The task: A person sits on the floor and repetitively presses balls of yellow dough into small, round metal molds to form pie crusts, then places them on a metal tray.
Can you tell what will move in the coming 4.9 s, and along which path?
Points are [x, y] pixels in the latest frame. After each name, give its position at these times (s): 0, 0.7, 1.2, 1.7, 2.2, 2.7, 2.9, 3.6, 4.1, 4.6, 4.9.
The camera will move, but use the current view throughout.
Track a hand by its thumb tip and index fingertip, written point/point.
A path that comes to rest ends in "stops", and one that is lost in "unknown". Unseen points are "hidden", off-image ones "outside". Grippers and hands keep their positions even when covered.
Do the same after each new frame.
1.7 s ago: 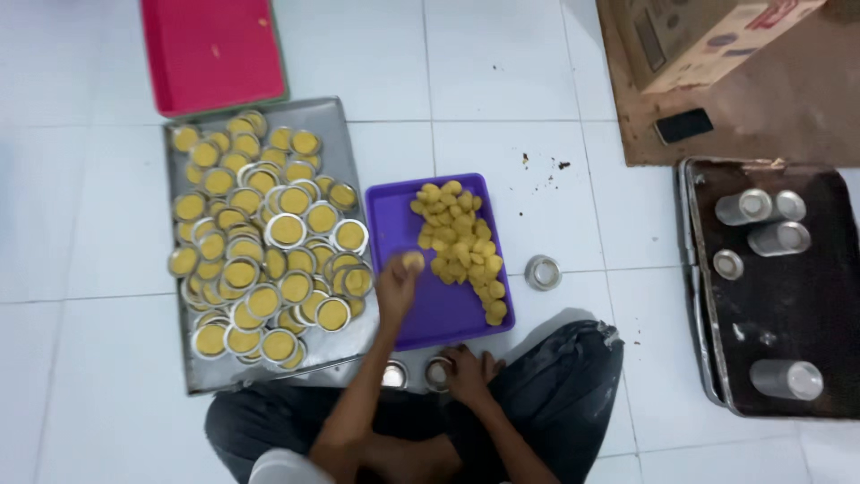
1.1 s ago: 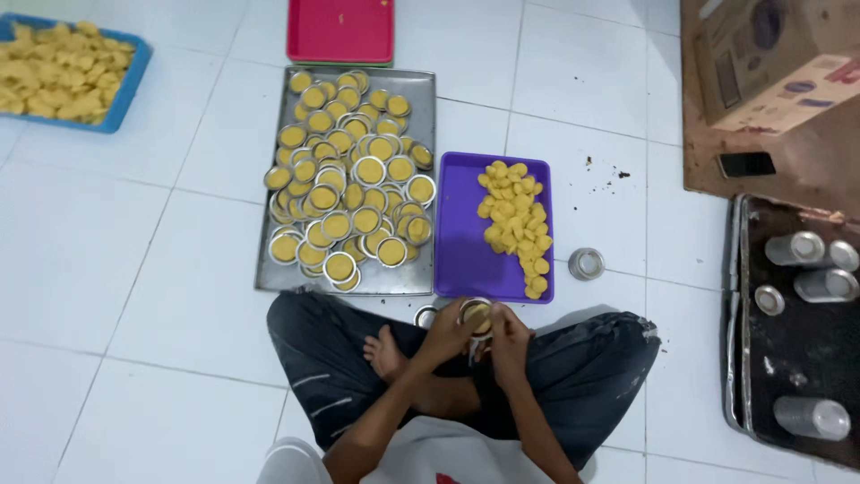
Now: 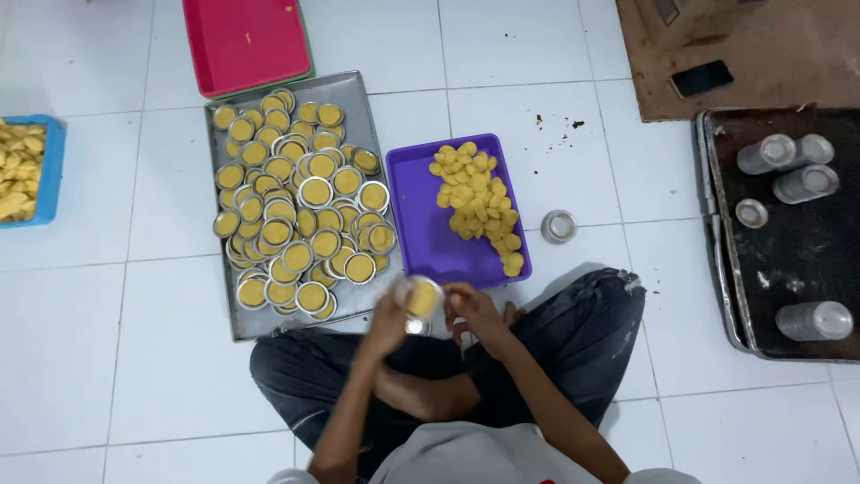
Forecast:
round metal mold: [421, 296] [292, 294] stops
round metal mold: hidden hidden [541, 252] [453, 321] [463, 321] [458, 318] [455, 314] [451, 315] [462, 317] [465, 325] [468, 358]
yellow dough ball: [422, 297] [292, 294] stops
yellow dough ball: hidden hidden hidden hidden hidden hidden hidden [435, 160] [417, 259] [450, 307] [467, 355]
left hand: [410, 284]/[416, 292] [365, 286]/[353, 280] [412, 330]/[416, 304] [445, 315]/[445, 309] [446, 261]/[438, 250] [454, 161]/[440, 155] [446, 161]/[431, 161] [432, 164]/[433, 162] [419, 251]/[417, 259] [455, 313]/[452, 304] [474, 353]/[461, 342]
right hand: [460, 294]/[447, 288] [553, 244]/[573, 231] [520, 257]/[531, 240] [455, 310]/[443, 299] [473, 308]/[466, 302] [470, 311]/[464, 304] [466, 309]/[462, 302] [460, 312]/[456, 306] [476, 310]/[471, 305] [480, 319]/[479, 309] [488, 339]/[480, 342]

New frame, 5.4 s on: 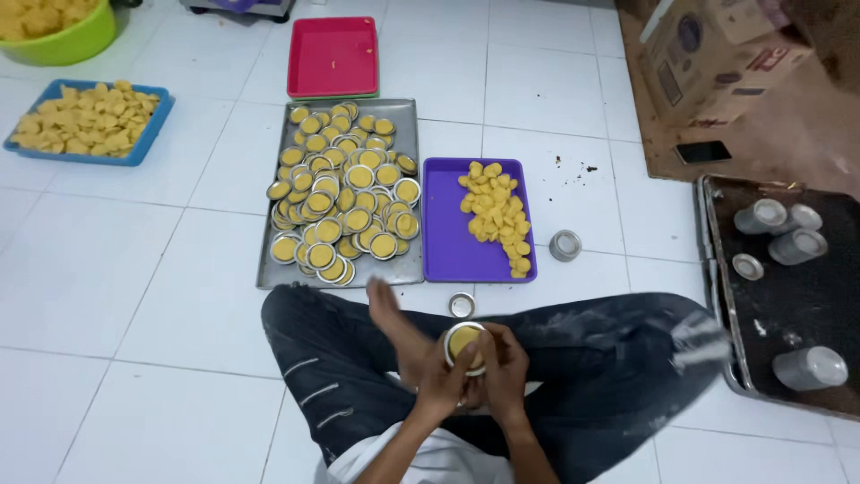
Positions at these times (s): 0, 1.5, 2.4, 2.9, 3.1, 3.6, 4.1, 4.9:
round metal mold: [468, 347] [482, 310] hidden hidden hidden hidden hidden hidden
round metal mold: [461, 305] [461, 305] [459, 304] [459, 308] [476, 305] [503, 298] [502, 293] [448, 254]
yellow dough ball: [466, 346] [482, 310] hidden hidden hidden hidden hidden hidden
yellow dough ball: hidden hidden hidden hidden [455, 198] [500, 296] [501, 295] [449, 256]
left hand: [469, 342]/[472, 337] [471, 291]/[478, 308] [468, 199]/[456, 191] [466, 187]/[458, 188] [461, 194]/[456, 193] [506, 293]/[500, 288] [509, 293]/[507, 293] [438, 255]/[446, 248]
right hand: [479, 336]/[478, 329] [478, 302]/[479, 300] [467, 302]/[473, 304] [470, 306]/[472, 306] [484, 306]/[482, 300] [521, 295]/[512, 297] [514, 287]/[510, 291] [507, 292]/[501, 287]

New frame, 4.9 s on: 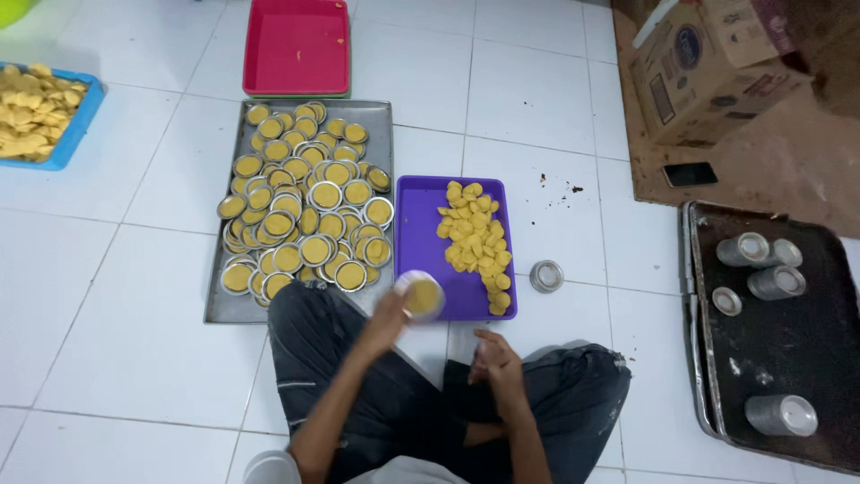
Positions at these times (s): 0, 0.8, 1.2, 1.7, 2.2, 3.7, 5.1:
stack of metal molds: [546, 276] [541, 270] [535, 271] [493, 308] [446, 348] [428, 365] [428, 365]
left hand: [408, 296]/[418, 286] [350, 234]/[344, 248] [357, 233]/[352, 244] [360, 227]/[358, 221] [435, 233]/[428, 219] [447, 323]/[446, 318] [437, 336]/[431, 324]
right hand: [482, 345]/[475, 335] [525, 287]/[552, 265] [515, 274]/[533, 264] [474, 335]/[490, 318] [424, 351]/[444, 326] [461, 349]/[461, 349] [439, 343]/[441, 335]

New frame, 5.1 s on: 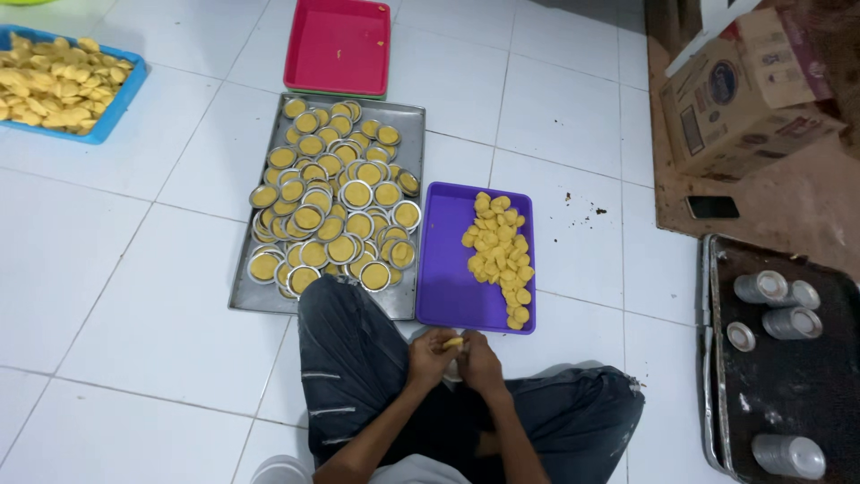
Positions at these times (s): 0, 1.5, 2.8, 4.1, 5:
round metal mold: [454, 366] [488, 360] hidden hidden hidden
round metal mold: hidden hidden [460, 352] [484, 351] [493, 346]
yellow dough ball: [453, 343] [488, 357] hidden hidden hidden
left hand: [461, 345]/[456, 332] [492, 332]/[494, 352] [494, 224]/[465, 207] [489, 338]/[486, 341] [487, 342]/[491, 355]
right hand: [461, 351]/[463, 344] [496, 333]/[495, 335] [466, 356]/[465, 338] [502, 342]/[491, 345] [489, 343]/[490, 334]

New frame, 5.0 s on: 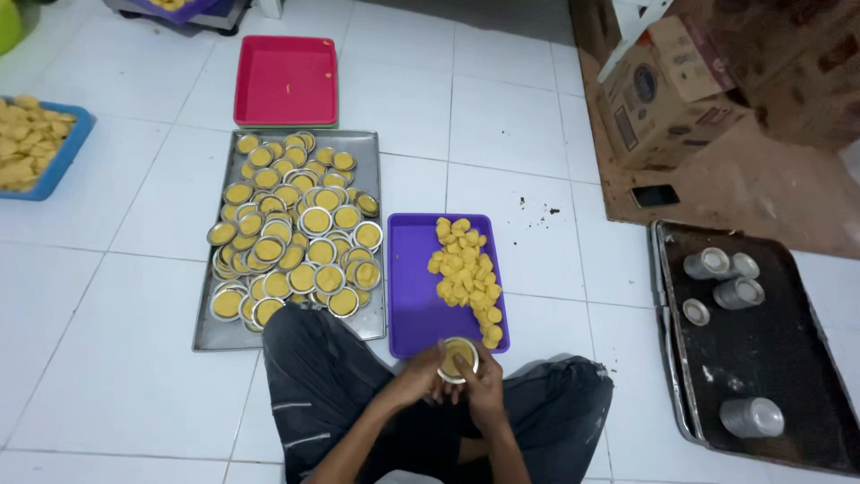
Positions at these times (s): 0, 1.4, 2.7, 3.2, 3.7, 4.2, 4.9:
round metal mold: hidden [424, 382] [452, 365] [463, 365] [467, 362] [458, 386] [463, 390]
yellow dough ball: hidden hidden [442, 329] [462, 366] [467, 362] [456, 386] [461, 391]
left hand: [451, 355]/[457, 368] [374, 254]/[371, 242] [449, 316]/[450, 319] [473, 350]/[469, 363] [470, 347]/[469, 377] [413, 278]/[405, 275] [358, 280]/[344, 262]
right hand: [455, 357]/[455, 347] [439, 363]/[443, 355] [466, 354]/[460, 351] [479, 356]/[478, 355] [477, 355]/[480, 353] [463, 358]/[464, 371] [464, 368]/[459, 376]

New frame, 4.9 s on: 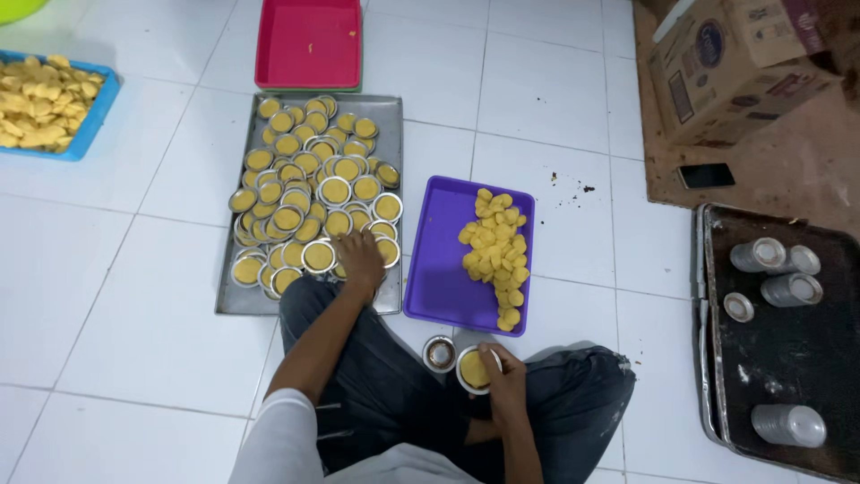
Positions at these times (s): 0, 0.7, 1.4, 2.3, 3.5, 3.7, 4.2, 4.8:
purple plastic tray: [472, 255] [469, 256] [455, 263] stops
round metal mold: [478, 368] [472, 377] [468, 370] [345, 172] stops
round metal mold: hidden hidden hidden hidden [448, 357] [455, 358] [462, 356] [468, 366]
yellow dough ball: [476, 368] [469, 377] [465, 370] [345, 172] stops
yellow dough ball: hidden hidden hidden hidden [456, 218] [449, 217] [451, 326] [468, 366]
left hand: [378, 251]/[365, 232] [416, 245]/[414, 237] [458, 340]/[460, 345] [476, 377]/[475, 381] [463, 212]/[453, 215] [449, 212]/[444, 223] [455, 327]/[454, 323] [472, 352]/[464, 363]
right hand: [480, 348]/[474, 356] [473, 354]/[469, 363] [471, 355]/[468, 361] [468, 336]/[468, 349] [457, 349]/[461, 353] [464, 350]/[466, 354] [476, 347]/[473, 348] [475, 355]/[474, 354]

